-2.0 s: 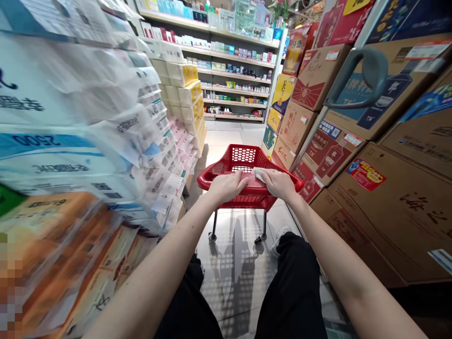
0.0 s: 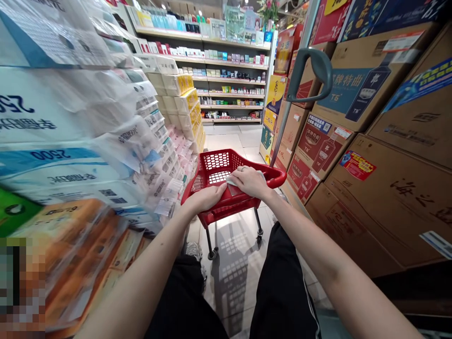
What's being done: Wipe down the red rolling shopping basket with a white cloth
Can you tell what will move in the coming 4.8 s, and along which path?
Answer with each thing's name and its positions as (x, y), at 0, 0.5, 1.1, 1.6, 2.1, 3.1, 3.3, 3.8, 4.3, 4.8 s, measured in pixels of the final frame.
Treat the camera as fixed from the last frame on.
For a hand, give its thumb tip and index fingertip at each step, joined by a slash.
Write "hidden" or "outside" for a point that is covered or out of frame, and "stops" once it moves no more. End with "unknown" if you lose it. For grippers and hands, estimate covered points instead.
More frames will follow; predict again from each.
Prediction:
red rolling shopping basket: (225, 184) (226, 184) (225, 179) (224, 180) (225, 179) (230, 175) (231, 176) (231, 174) (231, 173) (234, 171)
white cloth: (233, 179) (241, 175) (248, 172) (238, 175) (239, 174) (259, 166) (254, 165) (249, 168) (242, 175) (245, 176)
left hand: (227, 184)/(224, 199) (230, 183)/(224, 196) (222, 185)/(221, 187) (222, 187)/(223, 186) (217, 186)/(217, 193) (219, 180)/(220, 180) (220, 179)/(222, 178) (229, 178)/(232, 176) (228, 175)/(228, 173) (235, 171)/(235, 172)
right hand: (232, 177)/(234, 179) (243, 170)/(244, 174) (250, 167)/(249, 173) (240, 174)/(241, 176) (239, 170)/(243, 177) (262, 162)/(261, 164) (253, 171)/(251, 165) (250, 166)/(250, 171) (243, 176)/(243, 178) (242, 175)/(241, 176)

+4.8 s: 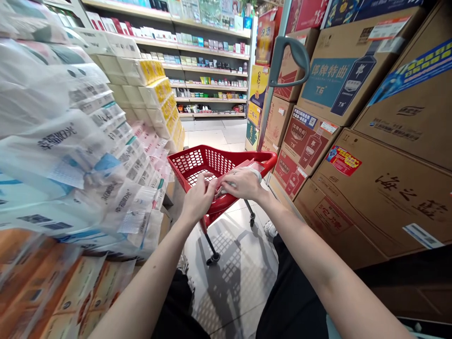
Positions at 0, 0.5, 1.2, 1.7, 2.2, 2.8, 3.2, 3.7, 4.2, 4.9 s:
red rolling shopping basket: (213, 180) (211, 180) (215, 181) (208, 184) (206, 183) (201, 184) (198, 186) (194, 187) (193, 187) (191, 188)
white cloth: (227, 184) (227, 188) (245, 175) (250, 177) (253, 172) (254, 176) (250, 170) (248, 178) (247, 182) (248, 185)
left hand: (214, 180)/(215, 179) (211, 183)/(218, 201) (241, 190)/(240, 199) (232, 189)/(231, 192) (237, 188)/(236, 185) (239, 188)/(237, 181) (241, 188)/(238, 181) (237, 188)/(237, 184) (236, 188)/(233, 180) (239, 187)/(238, 183)
right hand: (224, 184)/(223, 184) (229, 176)/(230, 183) (246, 178)/(246, 166) (256, 179)/(251, 165) (260, 171)/(257, 160) (259, 176)/(263, 161) (258, 167)/(262, 156) (256, 172)/(258, 162) (257, 178)/(253, 175) (255, 177)/(252, 178)

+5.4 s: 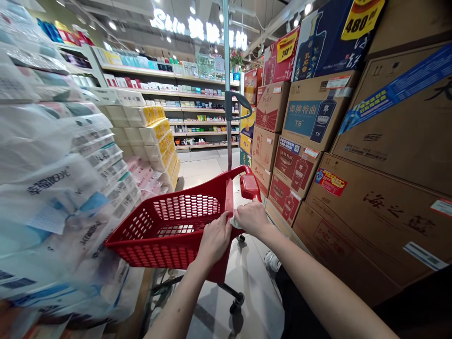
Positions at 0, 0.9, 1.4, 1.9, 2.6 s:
red rolling shopping basket: (181, 224) (186, 227) (196, 226) stops
white cloth: (236, 220) (239, 221) (248, 218) (247, 217) (247, 215)
left hand: (231, 221)/(232, 214) (222, 223)/(221, 235) (233, 226)/(230, 236) stops
right hand: (237, 211)/(242, 216) (241, 215)/(245, 215) (250, 212)/(253, 215) (244, 224)/(246, 218) (244, 224)/(245, 215)

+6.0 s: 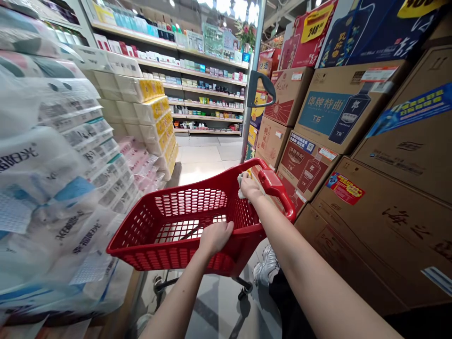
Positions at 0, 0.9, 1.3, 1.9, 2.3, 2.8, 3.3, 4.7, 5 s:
red rolling shopping basket: (192, 224) (193, 226) (193, 229) (193, 228) (193, 228) (194, 227) (196, 227) (187, 247) (186, 246)
white cloth: (242, 186) (252, 205) (259, 207) (256, 230) (260, 230) (261, 227) (260, 224) (257, 222) (251, 224)
right hand: (245, 187)/(246, 176) (252, 216)/(256, 199) (259, 204)/(262, 207) (254, 239)/(257, 230) (261, 238)/(267, 227) (259, 227)/(266, 224) (261, 222)/(266, 220) (265, 227)/(258, 217) (260, 231)/(251, 218)

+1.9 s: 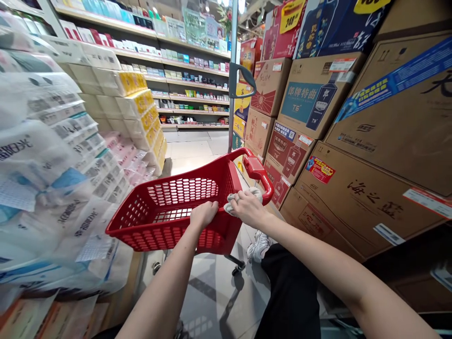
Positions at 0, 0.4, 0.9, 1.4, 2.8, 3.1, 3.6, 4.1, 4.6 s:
red rolling shopping basket: (182, 208) (182, 207) (182, 206) (185, 207) (177, 221) (176, 220) (175, 216) (175, 216) (178, 218)
white cloth: (235, 203) (239, 204) (240, 201) (239, 199) (237, 198) (231, 200) (230, 201) (236, 196) (226, 204)
right hand: (233, 210)/(236, 204) (239, 209)/(246, 202) (237, 200)/(245, 199) (239, 196)/(245, 196) (243, 202)/(239, 194) (240, 205)/(232, 195) (240, 203)/(234, 200) (238, 200)/(240, 193) (234, 202)/(233, 201)

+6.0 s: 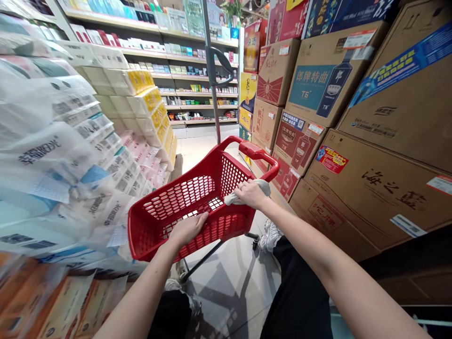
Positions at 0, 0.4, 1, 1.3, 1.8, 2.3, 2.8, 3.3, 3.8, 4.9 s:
white cloth: (235, 197) (241, 194) (242, 192) (231, 202) (231, 202) (248, 190) (234, 200) (257, 179) (230, 216) (236, 208)
left hand: (208, 215)/(207, 219) (212, 215)/(211, 220) stops
right hand: (233, 203)/(238, 195) (241, 197)/(244, 190) (242, 196)/(245, 188) (230, 205)/(234, 199) (229, 206)/(234, 199) (251, 189)/(251, 185) (236, 199)/(233, 198) (261, 173)/(257, 167) (227, 206)/(227, 203) (237, 198)/(238, 198)

